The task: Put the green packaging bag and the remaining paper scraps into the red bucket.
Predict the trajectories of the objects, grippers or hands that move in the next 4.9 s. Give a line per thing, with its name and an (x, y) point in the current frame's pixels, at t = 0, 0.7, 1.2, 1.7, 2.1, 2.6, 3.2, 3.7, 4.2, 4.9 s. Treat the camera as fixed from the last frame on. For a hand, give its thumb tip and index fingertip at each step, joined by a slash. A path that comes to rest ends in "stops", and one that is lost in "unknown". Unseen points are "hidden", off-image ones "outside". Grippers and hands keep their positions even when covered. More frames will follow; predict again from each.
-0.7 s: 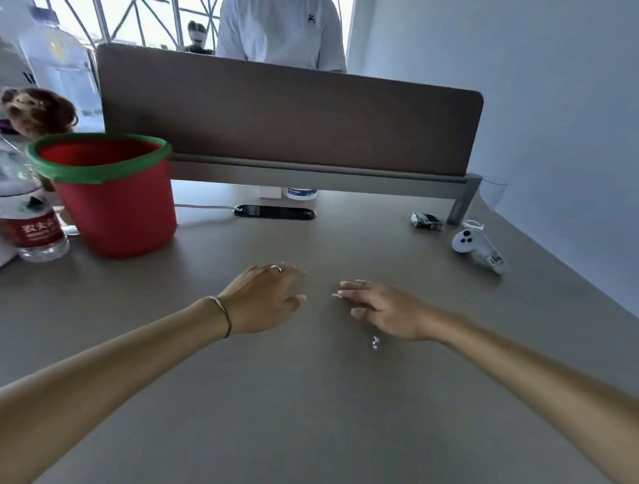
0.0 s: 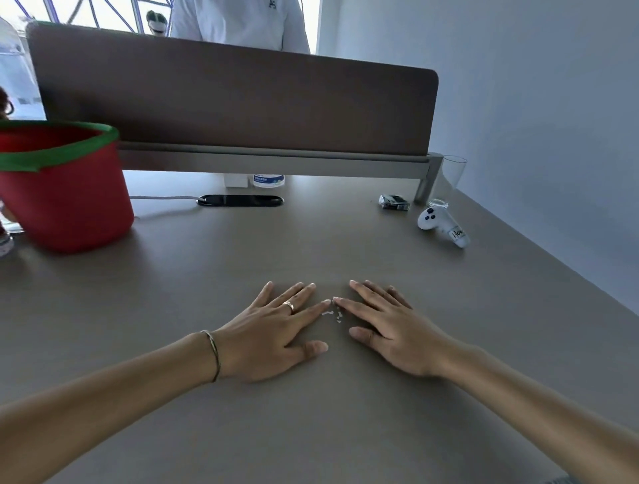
bunch of small white paper scraps: (335, 314) (336, 318) (343, 301) (349, 285) (371, 269) (370, 275) (369, 277) (365, 276) (265, 204) (78, 100)
left hand: (324, 343)/(330, 294) (321, 329)/(327, 293) (308, 314)/(310, 290) (307, 317)/(312, 290) (358, 309)/(320, 313) (360, 305)/(326, 306) (367, 311)/(351, 304) (337, 287)/(317, 297) (236, 217)/(233, 228) (26, 119)/(42, 126)
right hand: (351, 327)/(338, 293) (336, 323)/(354, 314) (331, 308)/(337, 315) (345, 275)/(364, 290) (370, 263)/(375, 275) (367, 269)/(381, 284) (369, 270)/(382, 285) (363, 267)/(375, 281) (269, 202)/(283, 212) (91, 104)/(97, 105)

